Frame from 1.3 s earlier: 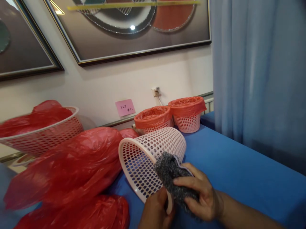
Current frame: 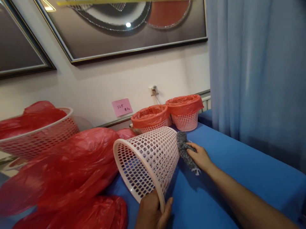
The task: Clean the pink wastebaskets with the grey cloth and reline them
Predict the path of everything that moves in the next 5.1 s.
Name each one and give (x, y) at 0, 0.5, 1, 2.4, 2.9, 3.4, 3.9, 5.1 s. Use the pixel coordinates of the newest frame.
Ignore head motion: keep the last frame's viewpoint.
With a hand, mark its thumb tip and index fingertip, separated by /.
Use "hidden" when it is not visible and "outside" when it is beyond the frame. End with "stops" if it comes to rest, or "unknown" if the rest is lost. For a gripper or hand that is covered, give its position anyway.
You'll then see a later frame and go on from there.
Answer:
pink perforated wastebasket: (147, 162) (152, 160) (155, 159) (150, 163) stops
grey cloth: (185, 151) (178, 158) (177, 178) (184, 142) (179, 148) (167, 163) (170, 168) (165, 185)
left hand: (170, 199)/(170, 191) (169, 205)/(175, 191) (176, 213)/(179, 196) (168, 201)/(169, 182) (169, 200)/(171, 182) (173, 205)/(176, 185) (176, 210)/(178, 199) (172, 209)/(172, 192)
right hand: (186, 150)/(182, 145) (187, 163)/(180, 152) (191, 198)/(177, 181) (186, 144)/(182, 136) (183, 149)/(178, 142) (181, 171)/(171, 161) (184, 174)/(172, 163) (180, 196)/(165, 186)

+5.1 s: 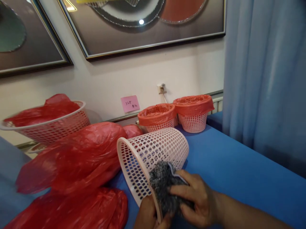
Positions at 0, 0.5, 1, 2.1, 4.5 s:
pink perforated wastebasket: (152, 162) (147, 165) (148, 167) (147, 165) (160, 159)
grey cloth: (167, 187) (177, 159) (189, 150) (172, 167) (172, 177)
left hand: (173, 212)/(173, 194) (174, 211)/(173, 192) (174, 211)/(175, 196) (178, 213)/(179, 200) (175, 209)/(176, 205)
right hand: (182, 201)/(167, 188) (186, 166)/(178, 155) (190, 149)/(186, 143) (186, 178)/(175, 166) (185, 195)/(175, 183)

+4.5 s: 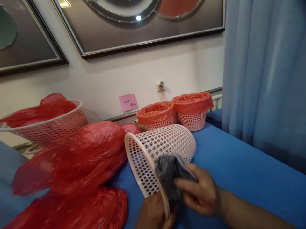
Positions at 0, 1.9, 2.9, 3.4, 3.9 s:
pink perforated wastebasket: (159, 158) (153, 165) (151, 165) hidden hidden
grey cloth: (172, 176) (187, 153) (183, 161) (186, 153) (171, 178)
left hand: (175, 207)/(176, 203) (174, 214)/(176, 200) (184, 228)/(177, 209) unknown
right hand: (184, 193)/(174, 182) (192, 157)/(185, 148) (192, 167)/(182, 157) (191, 157)/(184, 148) (186, 191)/(176, 180)

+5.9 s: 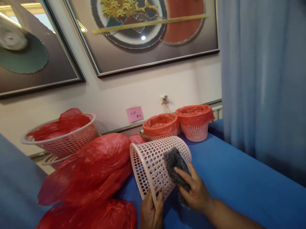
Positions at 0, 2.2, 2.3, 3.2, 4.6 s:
pink perforated wastebasket: (159, 165) (164, 167) (164, 167) (166, 168) (164, 163)
grey cloth: (177, 170) (164, 193) (166, 188) (198, 150) (172, 187)
left hand: (160, 193)/(163, 188) (165, 213)/(163, 195) unknown
right hand: (181, 188)/(174, 172) (179, 217)/(165, 201) (181, 205)/(168, 190) (199, 155)/(196, 147) (185, 209)/(172, 194)

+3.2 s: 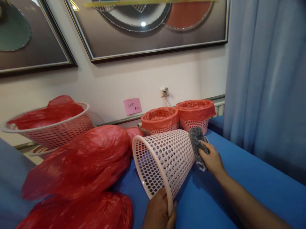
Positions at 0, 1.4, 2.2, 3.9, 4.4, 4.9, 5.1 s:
pink perforated wastebasket: (164, 163) (163, 158) hidden (159, 166) (159, 164) (156, 164) (154, 163)
grey cloth: (198, 145) (171, 182) (182, 163) (189, 157) (181, 177) (179, 171) (171, 188)
left hand: (174, 205)/(182, 186) (160, 196)/(163, 194) unknown
right hand: (199, 150)/(196, 142) (185, 205)/(171, 189) (190, 177)/(183, 163) (193, 162)/(188, 151) (190, 195)/(181, 179) (187, 187)/(178, 172) (187, 210)/(173, 196)

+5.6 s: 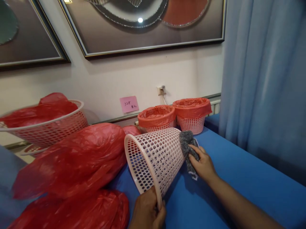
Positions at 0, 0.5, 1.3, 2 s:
grey cloth: (189, 150) (182, 146) (170, 160) (168, 170)
left hand: (165, 202)/(165, 205) (156, 206)/(162, 207) (161, 195)/(165, 195) (162, 208)/(168, 195)
right hand: (190, 155)/(187, 146) (184, 155)/(181, 145) (177, 170)/(171, 159) (175, 184)/(169, 171)

